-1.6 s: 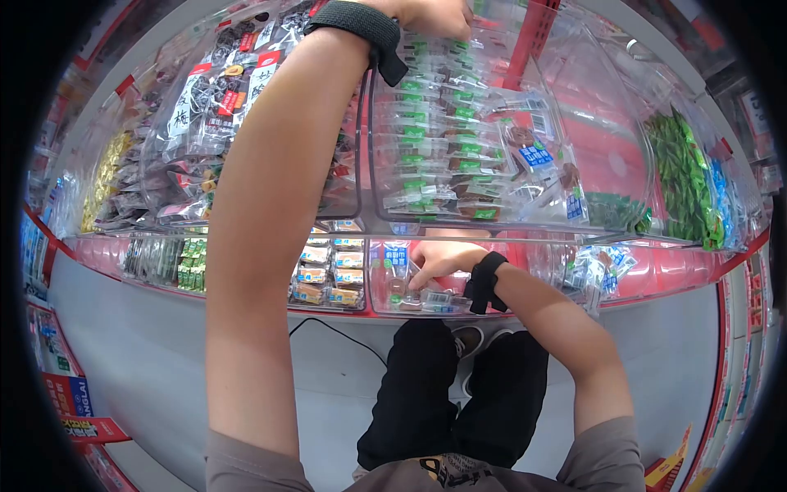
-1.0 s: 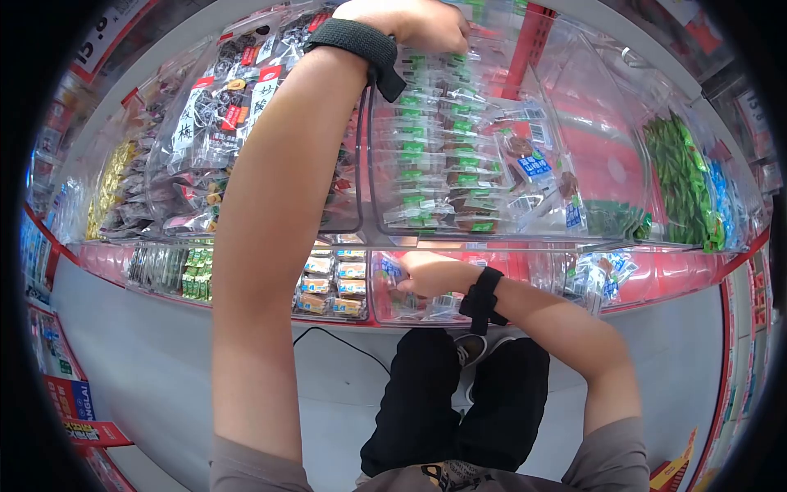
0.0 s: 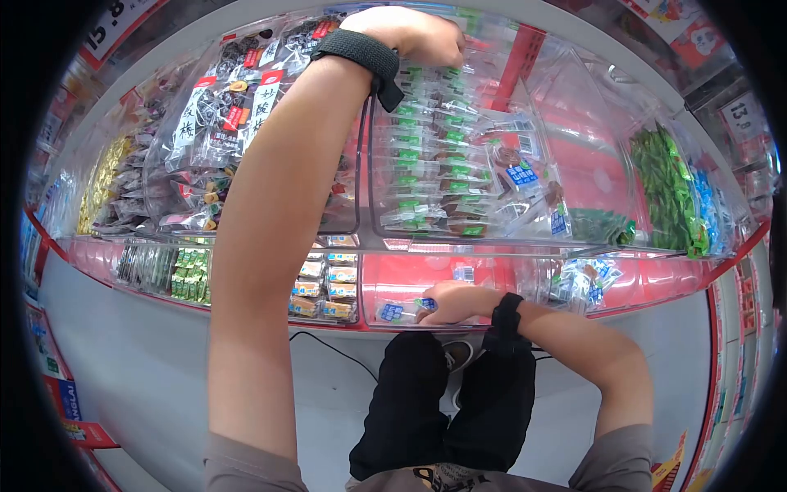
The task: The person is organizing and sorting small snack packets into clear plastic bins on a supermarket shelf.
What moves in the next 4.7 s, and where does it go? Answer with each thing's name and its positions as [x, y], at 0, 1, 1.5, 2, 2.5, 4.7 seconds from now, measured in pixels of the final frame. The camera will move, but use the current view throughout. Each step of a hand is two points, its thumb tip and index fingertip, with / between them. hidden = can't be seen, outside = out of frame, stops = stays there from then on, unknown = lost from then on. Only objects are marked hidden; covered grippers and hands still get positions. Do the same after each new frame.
bunch of clear snack packets with blue labels: [408, 310] [724, 220] [530, 181] stops
pair of clear snack packets with blue labels: [465, 276] [465, 276] [465, 276] [471, 288] [482, 275] hidden
right hand: [423, 326]/[431, 300] [656, 257]/[671, 210] [578, 181]/[583, 136] [454, 308]/[457, 283] [474, 305]/[479, 294] unknown

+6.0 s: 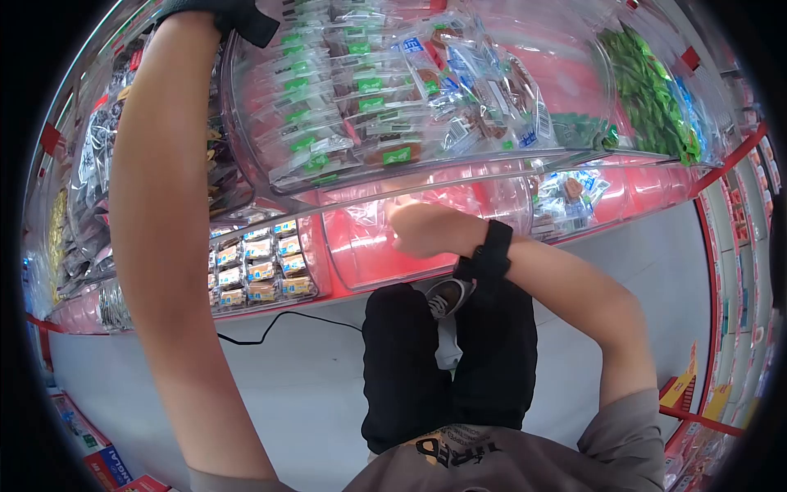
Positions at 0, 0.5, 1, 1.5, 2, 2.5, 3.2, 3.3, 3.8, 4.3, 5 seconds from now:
crumpled clear plastic bag: hidden hidden hidden [386, 202] [478, 211] stops

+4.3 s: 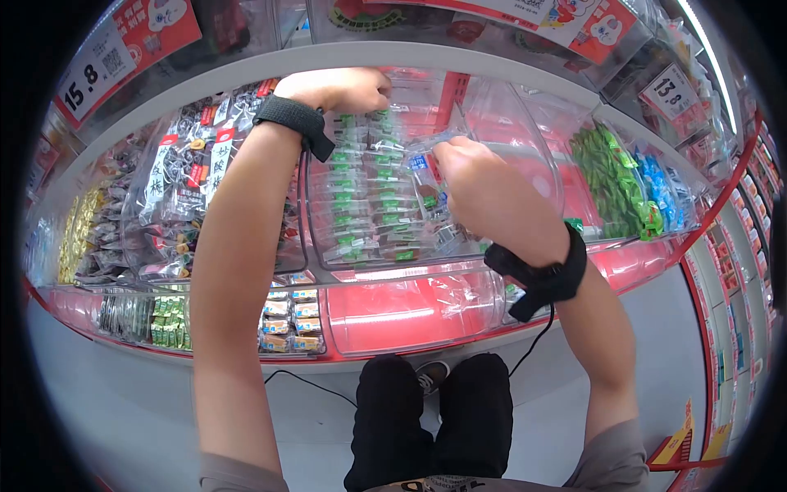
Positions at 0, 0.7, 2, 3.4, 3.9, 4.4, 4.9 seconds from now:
clear snack packet with blue label: [424, 172] [420, 170] [385, 106] [376, 112] [371, 116] hidden hidden
clear snack packet with blue label: hidden hidden hidden [414, 156] [411, 159] [406, 131] [400, 98]
left hand: [380, 102]/[381, 91] [382, 105]/[378, 95] [356, 107]/[367, 95] [356, 86]/[345, 79] [359, 86]/[355, 78] stops
right hand: [449, 180]/[447, 171] [424, 188]/[433, 172] [406, 82]/[403, 77] [394, 109]/[381, 103] [420, 163]/[418, 147] [417, 75]/[412, 78] [421, 73]/[423, 71]

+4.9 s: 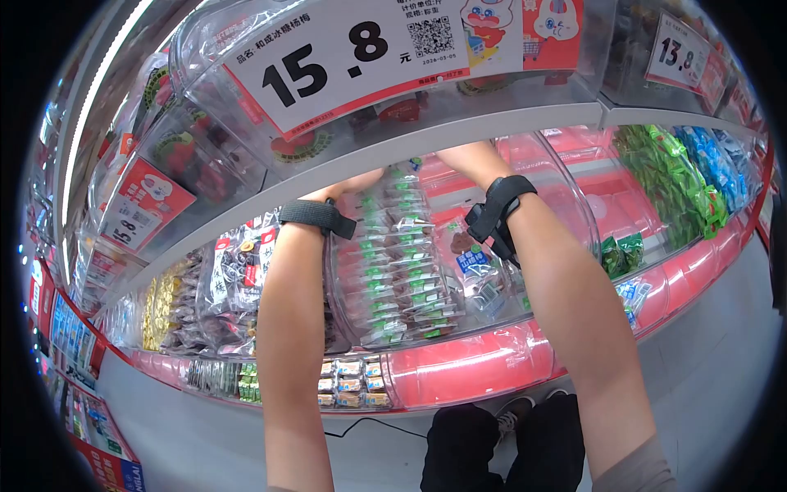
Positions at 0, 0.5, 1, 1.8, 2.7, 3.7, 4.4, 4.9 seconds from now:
clear snack packet with blue label: [472, 261] [472, 261] [472, 261] [472, 261] [484, 285] [428, 157] [409, 166] [405, 166]
right hand: [425, 132]/[429, 126] [413, 145]/[409, 139] [427, 181]/[408, 164] [448, 215]/[450, 202] [471, 247]/[468, 229] [435, 127]/[434, 121] [417, 153]/[405, 138] [420, 149]/[410, 137]

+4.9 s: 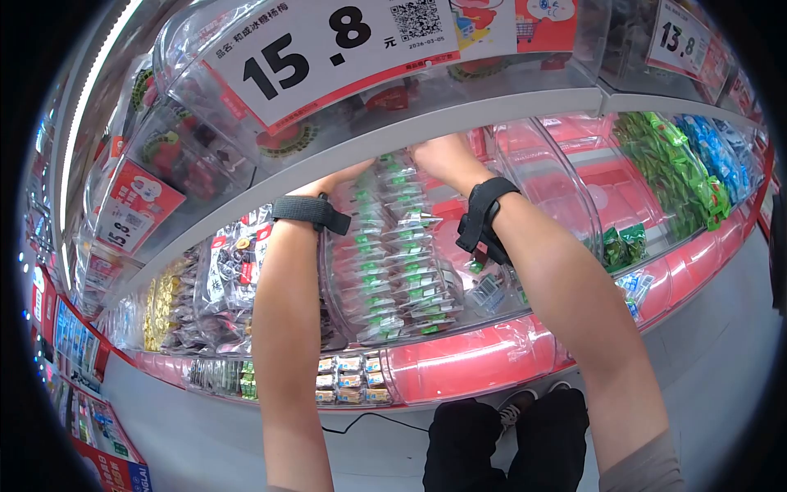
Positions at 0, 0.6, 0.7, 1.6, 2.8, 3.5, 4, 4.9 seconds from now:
clear snack packet with blue label: [477, 264] [477, 264] [477, 264] [477, 264] [477, 246] [467, 234] [426, 146] [409, 146]
left hand: [370, 134]/[364, 133] [375, 150]/[370, 142] [378, 150]/[373, 141] [390, 147]/[385, 129] [390, 149]/[383, 133] [427, 168]/[407, 128] [431, 169]/[412, 137] [356, 131]/[348, 123]
right hand: [415, 140]/[405, 128] [454, 202]/[448, 194] [458, 218]/[454, 206] [468, 180]/[467, 174] [448, 228]/[461, 213] [462, 224]/[464, 212] [425, 109]/[426, 107] [415, 117]/[412, 109]

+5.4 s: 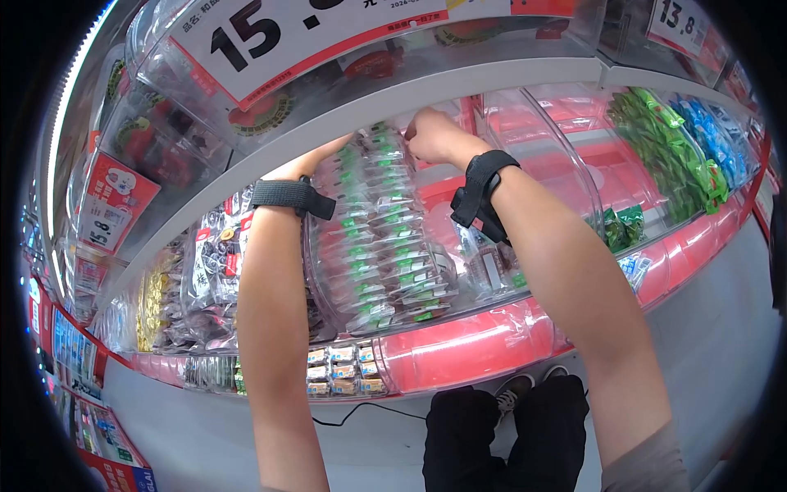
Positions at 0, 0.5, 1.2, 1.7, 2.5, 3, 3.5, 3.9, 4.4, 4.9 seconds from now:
clear snack packet with blue label: [471, 244] [471, 244] [471, 244] [471, 244] [471, 244] [477, 234] [484, 224] [544, 317] hidden outside
left hand: [346, 113]/[335, 102] [344, 118]/[356, 107] [346, 116]/[356, 106] [349, 117]/[357, 109] [374, 119]/[372, 107] [385, 157]/[380, 123] [374, 151]/[370, 127] [381, 167]/[385, 133] [405, 282]/[417, 215] [400, 237]/[387, 206]
right hand: [412, 142]/[412, 135] [407, 164]/[405, 159] [410, 183]/[405, 174] [419, 178]/[413, 166] [418, 187]/[411, 176] [423, 179]/[414, 172] [471, 217]/[460, 215] [497, 208]/[494, 203] [576, 376]/[572, 360] [548, 258]/[526, 234]

